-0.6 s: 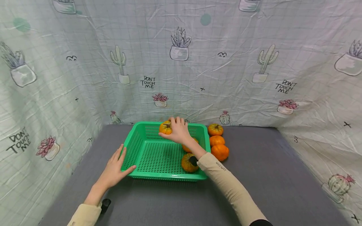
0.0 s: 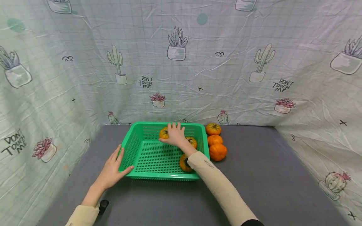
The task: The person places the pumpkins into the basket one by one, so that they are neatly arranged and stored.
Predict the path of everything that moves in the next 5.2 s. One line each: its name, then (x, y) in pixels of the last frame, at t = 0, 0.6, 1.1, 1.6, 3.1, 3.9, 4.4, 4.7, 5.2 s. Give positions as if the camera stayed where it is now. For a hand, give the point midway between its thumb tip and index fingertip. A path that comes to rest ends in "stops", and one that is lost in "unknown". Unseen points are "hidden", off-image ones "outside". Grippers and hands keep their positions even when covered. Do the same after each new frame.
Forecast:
small orange pumpkin: (166, 134) (170, 139) (170, 141) (171, 145) stops
right hand: (162, 132) (166, 138) (166, 139) (166, 138) (206, 124) (217, 122) (212, 125) (210, 126) (210, 128)

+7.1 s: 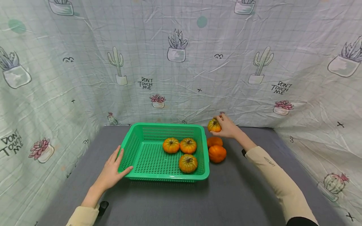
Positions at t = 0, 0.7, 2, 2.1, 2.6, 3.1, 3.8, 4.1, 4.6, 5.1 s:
small orange pumpkin: (214, 126) (209, 133) (179, 155) (178, 155) (171, 157) (170, 159) stops
right hand: (211, 126) (205, 135) (174, 156) (173, 156) (167, 159) (167, 159) (170, 159) (172, 156) (180, 155) (194, 154)

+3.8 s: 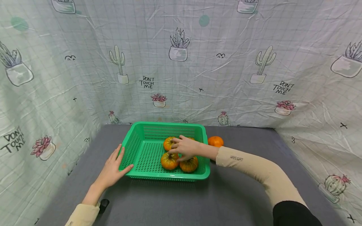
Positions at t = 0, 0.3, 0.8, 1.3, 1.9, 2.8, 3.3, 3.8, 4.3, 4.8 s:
small orange pumpkin: (220, 150) (220, 150) (220, 150) (220, 150) (220, 150) (220, 150) (218, 160) (220, 164) stops
right hand: (171, 158) (173, 156) (181, 155) (195, 153) (217, 146) (217, 141) (219, 153) (218, 162) stops

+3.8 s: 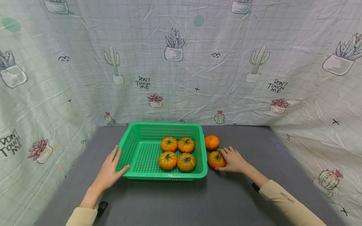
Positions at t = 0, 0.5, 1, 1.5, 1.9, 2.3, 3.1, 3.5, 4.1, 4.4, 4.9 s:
small orange pumpkin: (216, 160) (216, 161) (216, 161) (217, 158) (217, 154) (215, 148) (195, 145) (179, 140) (162, 131) (156, 128) (152, 131)
right hand: (215, 161) (214, 162) (214, 161) (214, 159) (215, 154) (212, 148) (192, 144) (177, 141) (158, 131) (154, 127) (150, 129)

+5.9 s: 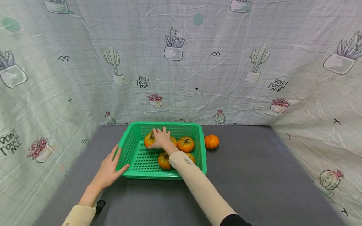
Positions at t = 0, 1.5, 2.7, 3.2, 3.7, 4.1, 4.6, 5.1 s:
right hand: (148, 139) (150, 138) (183, 121) (205, 125) (213, 130) (214, 133) (211, 140) (210, 142)

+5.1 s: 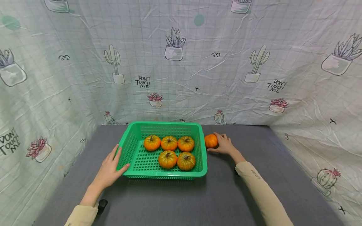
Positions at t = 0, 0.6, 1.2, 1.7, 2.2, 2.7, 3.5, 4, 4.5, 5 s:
small orange pumpkin: (211, 141) (213, 141) (226, 148) (224, 146) (223, 144) (219, 141) (202, 141) (185, 144) (164, 146) (150, 148)
right hand: (210, 142) (212, 141) (226, 148) (224, 147) (221, 144) (217, 140) (200, 140) (182, 144) (162, 145) (148, 149)

